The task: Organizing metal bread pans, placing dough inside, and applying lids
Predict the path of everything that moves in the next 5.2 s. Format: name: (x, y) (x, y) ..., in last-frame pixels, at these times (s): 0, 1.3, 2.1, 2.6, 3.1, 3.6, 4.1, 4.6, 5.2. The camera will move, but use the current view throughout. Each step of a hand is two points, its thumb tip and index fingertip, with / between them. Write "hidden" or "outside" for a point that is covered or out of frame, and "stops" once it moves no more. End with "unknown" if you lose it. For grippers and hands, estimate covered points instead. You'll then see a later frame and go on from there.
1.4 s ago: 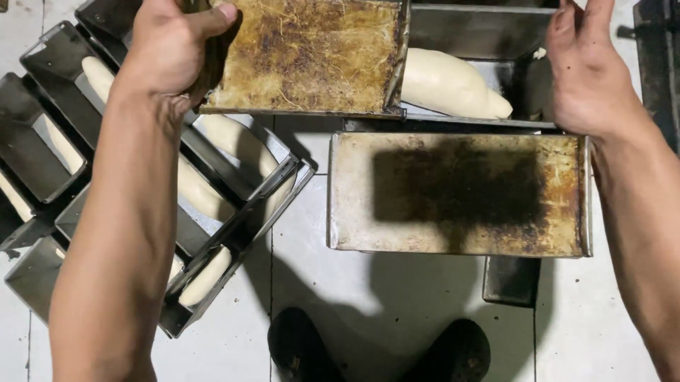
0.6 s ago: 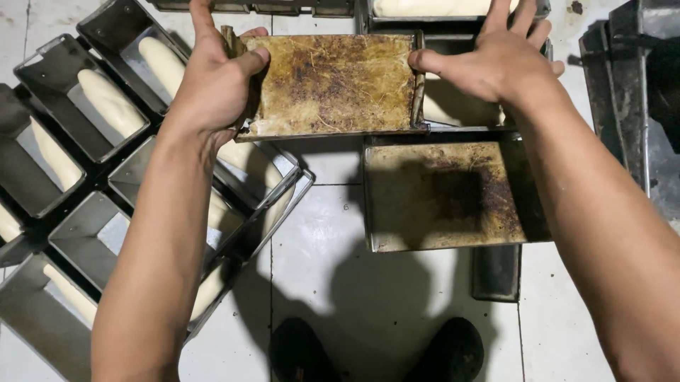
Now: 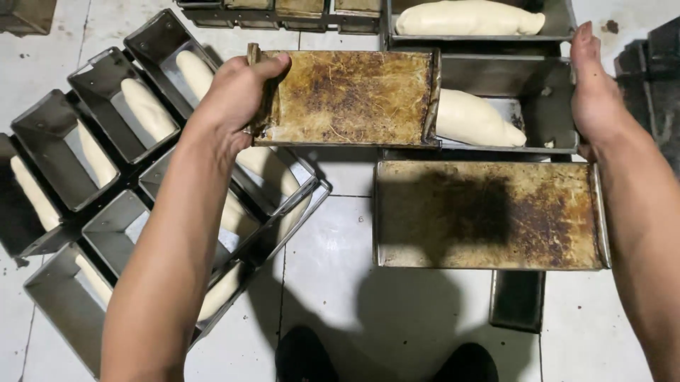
golden-brown stained metal pan lid: (345, 98) (320, 95) (312, 115) (326, 100) (352, 114) (335, 106) (405, 122) (429, 128) (419, 116)
left hand: (282, 50)/(272, 67) (256, 70)/(255, 75) (251, 89)/(234, 113) (256, 75)/(246, 83) (223, 31)/(261, 62) (228, 19)/(247, 32) (246, 28)/(236, 28) (307, 35)/(298, 41) (347, 100)/(322, 95)
right hand: (612, 21)/(575, 25) (538, 48)/(530, 51) (526, 51)/(520, 47) (540, 41)/(537, 72) (581, 61)/(548, 65) (576, 27)/(531, 7) (568, 42)/(517, 17) (598, 53)/(547, 9) (486, 113)/(528, 99)

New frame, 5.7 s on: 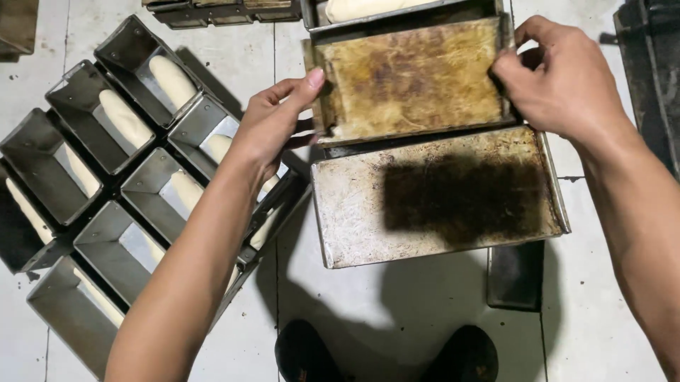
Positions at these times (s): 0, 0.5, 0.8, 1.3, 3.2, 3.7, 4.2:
golden-brown stained metal pan lid: (409, 80) (416, 80) (453, 78) (495, 163) stops
golden-brown stained metal pan lid: hidden hidden hidden hidden (379, 6) (347, 10) (354, 26)
left hand: (320, 76)/(315, 87) (326, 71)/(328, 77) (344, 62)/(330, 48) (670, 269)/(674, 226) (387, 81)/outside (368, 70)/outside (283, 104)/outside
right hand: (507, 62)/(512, 54) (521, 70)/(528, 68) (580, 62)/(560, 69) (607, 171)/(619, 157) (539, 24)/(496, 22) (386, 50)/outside outside

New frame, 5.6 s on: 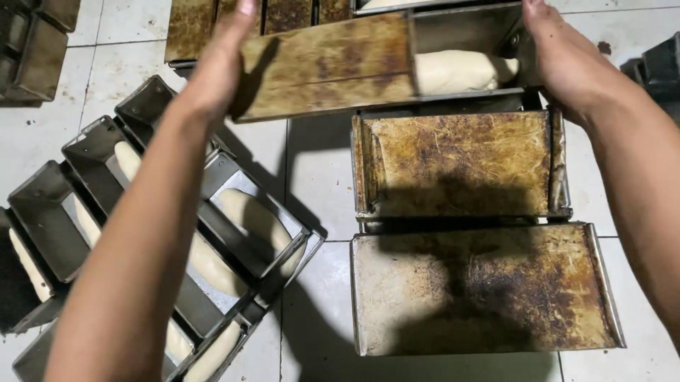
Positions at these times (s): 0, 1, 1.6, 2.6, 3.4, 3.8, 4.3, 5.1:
golden-brown stained metal pan lid: (324, 66) (554, 149) (554, 149) (554, 149) (554, 149) (554, 149) (554, 149) hidden

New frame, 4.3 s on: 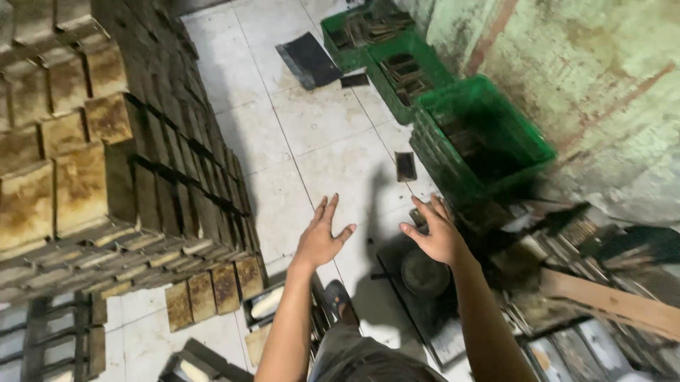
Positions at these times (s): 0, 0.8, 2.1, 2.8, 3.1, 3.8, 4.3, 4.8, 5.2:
stack of dark metal lids: hidden hidden (462, 77) (462, 77) (462, 77) (462, 77) (415, 134) (404, 130) (406, 124)
left hand: (354, 228)/(337, 197) (348, 171)/(340, 151) (421, 114)/(429, 101) (414, 122)/(423, 113) (418, 132)/(433, 121) (411, 147)/(427, 137) (414, 142)/(424, 143) (409, 115)/(421, 131) (408, 113)/(417, 134)
right hand: (403, 228)/(414, 200) (389, 173)/(402, 153) (440, 159)/(461, 161) (428, 157)/(445, 166) (427, 167)/(448, 167) (448, 203)/(452, 211) (441, 190)/(443, 200) (439, 189)/(448, 200) (452, 155)/(454, 163)

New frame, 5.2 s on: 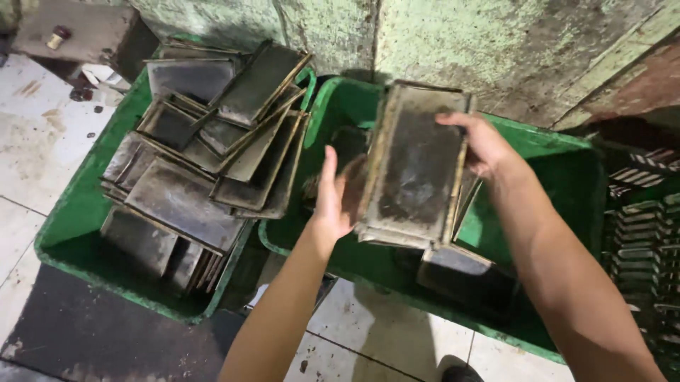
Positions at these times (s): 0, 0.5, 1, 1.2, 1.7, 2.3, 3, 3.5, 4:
stack of dark metal lids: (414, 164) (352, 156) (368, 151) (379, 153) (386, 165) (370, 179) (401, 149) (369, 152) (377, 151)
stack of dark metal lids: (345, 154) (345, 154) (345, 154) (450, 167) (450, 172) (460, 137) (417, 141) hidden hidden
small stack of gray metal lids: (453, 214) (453, 214) (453, 214) (453, 214) (453, 214) (453, 214) (453, 214) (453, 214) (445, 191)
left hand: (332, 148)/(366, 154) (329, 169)/(331, 165) (334, 168)/(343, 170) (344, 172)/(353, 173) (353, 183)/(343, 170) (348, 164)/(348, 164) (406, 151)/(344, 146) (336, 166)/(340, 165) (339, 173)/(345, 175)
right hand: (438, 118)/(438, 124) (433, 104)/(427, 120) (429, 171)/(430, 184) (432, 171)/(437, 183) (444, 179)/(449, 178) (464, 142)/(453, 140) (418, 154)/(413, 152) (462, 109)/(464, 108) (445, 204)/(456, 205)

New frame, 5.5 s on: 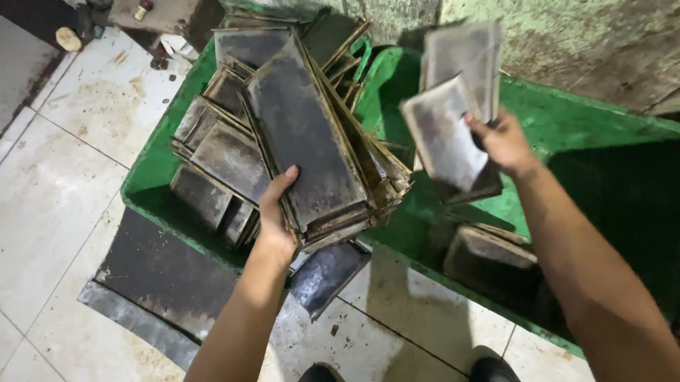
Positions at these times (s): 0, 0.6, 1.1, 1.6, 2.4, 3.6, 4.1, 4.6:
stack of dark metal lids: (313, 143) (303, 167) (312, 161) (331, 146) (346, 90) hidden hidden hidden
small stack of gray metal lids: (455, 115) (346, 137) (359, 154) (396, 138) (433, 136) hidden hidden hidden
left hand: (292, 167)/(306, 167) (292, 160)/(313, 156) (294, 147)/(314, 148) (288, 130)/(297, 125) (293, 30)/(279, 33) unknown
right hand: (461, 116)/(469, 116) (361, 103)/(385, 85) (370, 110)/(366, 121) (398, 114)/(392, 124) (476, 77)/(468, 85) unknown

